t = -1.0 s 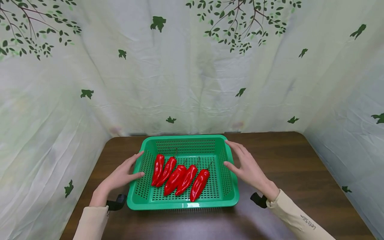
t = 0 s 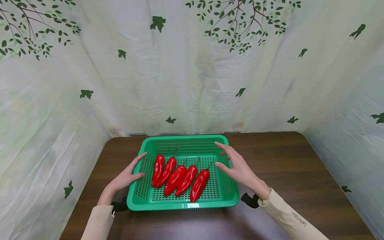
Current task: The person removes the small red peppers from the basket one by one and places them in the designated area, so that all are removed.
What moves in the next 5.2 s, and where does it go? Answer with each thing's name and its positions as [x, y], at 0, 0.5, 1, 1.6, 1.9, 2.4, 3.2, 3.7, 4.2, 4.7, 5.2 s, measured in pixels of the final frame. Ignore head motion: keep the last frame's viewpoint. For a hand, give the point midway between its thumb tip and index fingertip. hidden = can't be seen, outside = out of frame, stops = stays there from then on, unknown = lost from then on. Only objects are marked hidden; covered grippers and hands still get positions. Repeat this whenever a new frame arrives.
right hand: [210, 154] [205, 154] [201, 154] [197, 153] [196, 155] [196, 161] [191, 166] [190, 168] stops

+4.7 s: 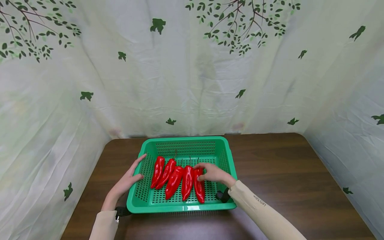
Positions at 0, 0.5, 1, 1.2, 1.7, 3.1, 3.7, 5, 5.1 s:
red pepper: [199, 185] [198, 184] [197, 183] [197, 182] [197, 178] [204, 169] [214, 166] [233, 162] [234, 162]
right hand: [190, 174] [190, 173] [189, 173] [189, 172] [188, 167] [195, 157] [205, 154] [225, 150] [225, 149]

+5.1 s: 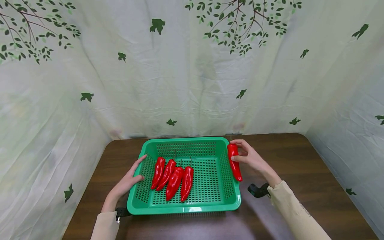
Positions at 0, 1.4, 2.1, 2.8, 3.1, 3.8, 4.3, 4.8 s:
red pepper: [235, 163] [245, 164] [249, 166] [249, 169] stops
right hand: [226, 150] [239, 153] [242, 154] [242, 158] [242, 159] stops

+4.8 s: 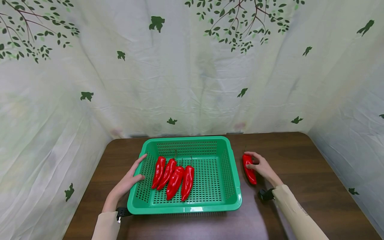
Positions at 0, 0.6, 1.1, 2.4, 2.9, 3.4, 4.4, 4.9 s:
right hand: [240, 158] [244, 157] [244, 154] [231, 150] [223, 149] [214, 150] [197, 153] [192, 155]

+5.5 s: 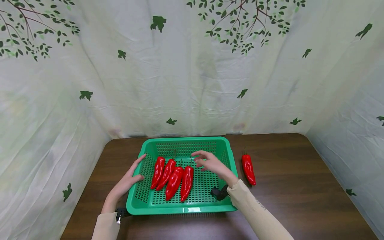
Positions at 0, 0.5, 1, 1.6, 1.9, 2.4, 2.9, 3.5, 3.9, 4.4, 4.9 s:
red pepper: [187, 183] [187, 183] [187, 184] [190, 185] [189, 185] [190, 185] [188, 180] [188, 176] [189, 173] [193, 170] [198, 168]
right hand: [188, 158] [186, 162] [182, 168] [181, 173] [180, 175] [181, 174] [180, 169] [180, 165] [181, 162] [185, 160] [191, 157]

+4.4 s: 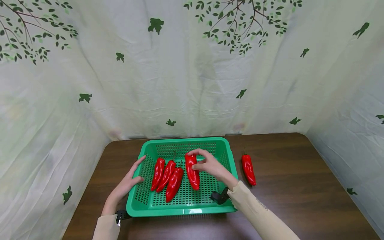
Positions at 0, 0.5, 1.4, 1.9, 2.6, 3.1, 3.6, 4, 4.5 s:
red pepper: [193, 171] [197, 169] [211, 167] [219, 166] [228, 165] [235, 165] [243, 166] [250, 166] [254, 166]
right hand: [184, 161] [190, 158] [203, 156] [211, 155] [220, 154] [229, 153] [237, 154] [243, 155] [248, 154]

